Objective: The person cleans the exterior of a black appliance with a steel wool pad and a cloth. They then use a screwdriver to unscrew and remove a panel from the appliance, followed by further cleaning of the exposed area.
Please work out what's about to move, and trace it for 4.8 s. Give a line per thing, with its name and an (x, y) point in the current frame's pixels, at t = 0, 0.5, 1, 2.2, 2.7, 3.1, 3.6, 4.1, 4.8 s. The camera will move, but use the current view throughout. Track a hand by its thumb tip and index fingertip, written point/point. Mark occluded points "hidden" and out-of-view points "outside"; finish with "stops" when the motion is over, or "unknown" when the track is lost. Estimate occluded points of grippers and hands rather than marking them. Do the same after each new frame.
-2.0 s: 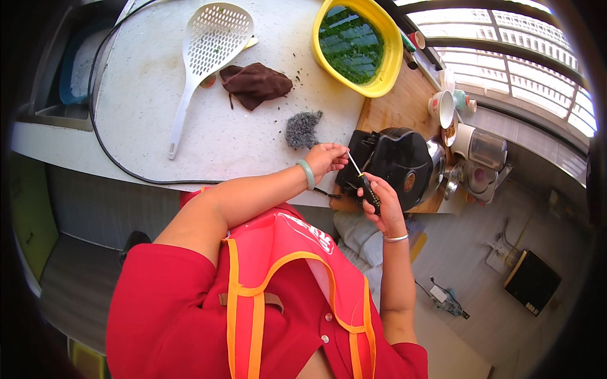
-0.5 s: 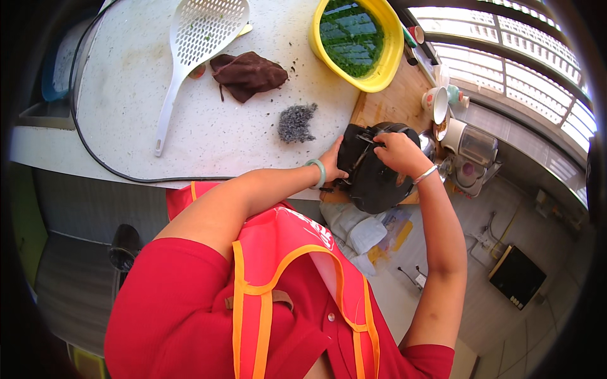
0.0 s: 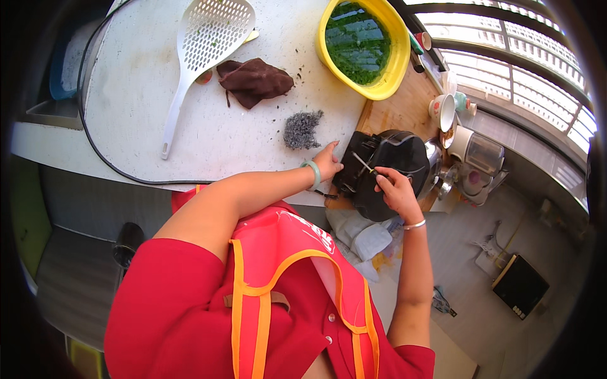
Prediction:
black and yellow screwdriver: (376, 174) (367, 187) (361, 190) (341, 183) (346, 183) (353, 171) (370, 171) (389, 153) (383, 157)
left hand: (342, 169)/(337, 142) (358, 145)/(355, 140) (358, 145)/(353, 143) (338, 139)/(341, 141) (330, 129)/(329, 130) (341, 168)/(349, 156) (343, 164)/(345, 133) (353, 177)/(344, 134) (360, 179)/(346, 140)
right hand: (379, 176)/(376, 169) (366, 195)/(369, 184) (361, 199)/(364, 188) (351, 189)/(342, 177) (352, 189)/(346, 181) (362, 174)/(360, 162) (359, 172)/(369, 160) (379, 155)/(387, 146) (380, 160)/(383, 158)

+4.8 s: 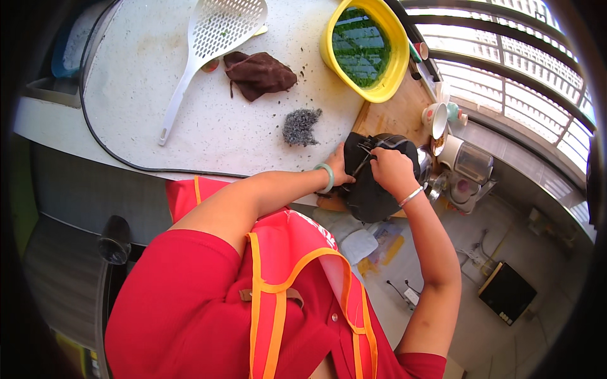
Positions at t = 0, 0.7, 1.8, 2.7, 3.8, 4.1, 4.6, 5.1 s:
black and yellow screwdriver: (377, 157) (372, 165) (356, 173) (362, 176) (364, 169) stops
left hand: (353, 180)/(340, 141) (344, 159)/(337, 147) (346, 142)/(360, 132) (347, 147)/(362, 137) (344, 149)/(356, 128) (346, 152)/(356, 128) (348, 157)/(356, 125) (348, 162)/(353, 128)
right hand: (375, 160)/(377, 159) (374, 178)/(373, 165) (361, 175)/(360, 163) (369, 177)/(367, 162) (360, 175)/(364, 160) (366, 181)/(369, 169) stops

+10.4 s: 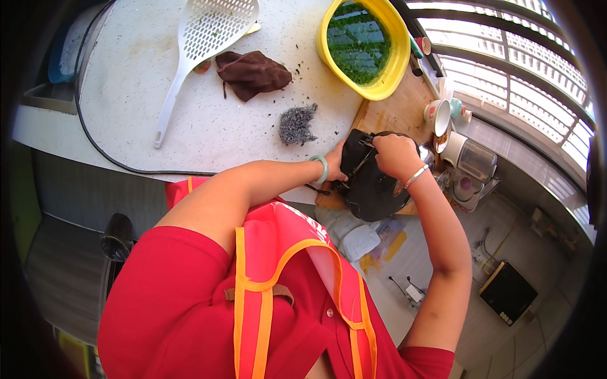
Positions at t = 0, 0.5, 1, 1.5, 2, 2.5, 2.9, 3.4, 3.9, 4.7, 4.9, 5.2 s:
black and yellow screwdriver: (380, 145) (379, 152) (369, 157) (340, 182) (304, 193) (303, 155) (313, 154) (323, 171) (318, 170) (313, 183) (315, 182) (321, 188)
left hand: (346, 181)/(341, 139) (346, 180)/(342, 138) (346, 176)/(344, 138) (327, 144)/(333, 147) (297, 147)/(302, 145) (294, 102)/(293, 104) (308, 120)/(309, 119) (339, 127)/(346, 110) (345, 120)/(346, 112) (330, 130)/(330, 121) (327, 128)/(329, 120) (325, 134)/(325, 125)
right hand: (382, 153)/(382, 153) (380, 159)/(381, 157) (367, 162)/(370, 150) (343, 189)/(341, 176) (297, 206)/(305, 189) (297, 169)/(302, 154) (309, 167)/(308, 153) (319, 179)/(323, 162) (313, 180)/(318, 162) (311, 194)/(313, 177) (311, 194)/(314, 177) (320, 198)/(323, 185)

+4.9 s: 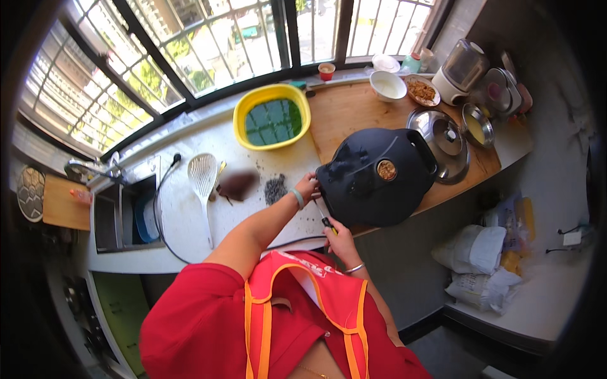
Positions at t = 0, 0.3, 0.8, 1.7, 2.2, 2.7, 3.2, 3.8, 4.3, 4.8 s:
black and yellow screwdriver: (325, 220) (332, 221) (340, 223) (328, 201) (320, 212) (312, 201) (313, 201) (325, 209) (323, 211) (329, 209)
left hand: (320, 182)/(319, 176) (324, 186)/(323, 181) (329, 201)/(338, 188) (334, 192)/(336, 178) (329, 192)/(333, 179) (303, 213)/(304, 199) (306, 210)/(309, 197) (321, 220)/(319, 203) (319, 220)/(318, 200) (327, 223)/(321, 206)
right hand: (325, 229)/(327, 218) (332, 227)/(336, 218) (336, 231)/(344, 221) (328, 213)/(330, 197) (319, 202)/(318, 206) (320, 192)/(314, 198) (319, 191)/(314, 196) (325, 196)/(322, 202) stops

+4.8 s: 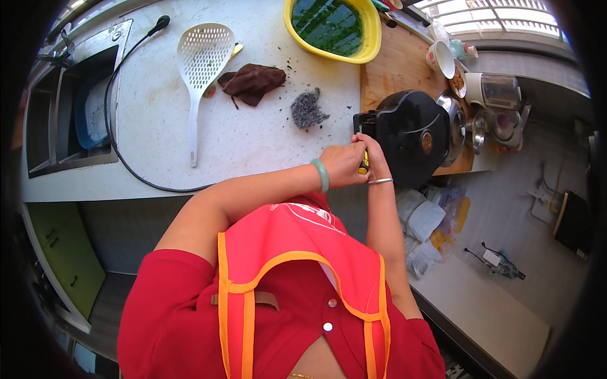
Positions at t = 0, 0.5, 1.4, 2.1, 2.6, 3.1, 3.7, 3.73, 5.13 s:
black and yellow screwdriver: (363, 153) (359, 151) (360, 150) (370, 150) (358, 148) (367, 150) (363, 148) (364, 148) (310, 136)
left hand: (365, 173)/(361, 150) (357, 167)/(360, 144) (357, 165)/(361, 142) (371, 163)/(367, 143) (355, 160)/(360, 137) (363, 163)/(365, 143) (354, 160)/(360, 138) (356, 161)/(361, 140) (277, 132)/(278, 126)
right hand: (360, 132)/(355, 139) (362, 130)/(355, 136) (363, 129)/(356, 135) (360, 127)/(356, 131) (362, 126)/(356, 131) (361, 126)/(357, 132) (360, 124)/(356, 130) (361, 124)/(356, 131) (325, 128)/(320, 135)

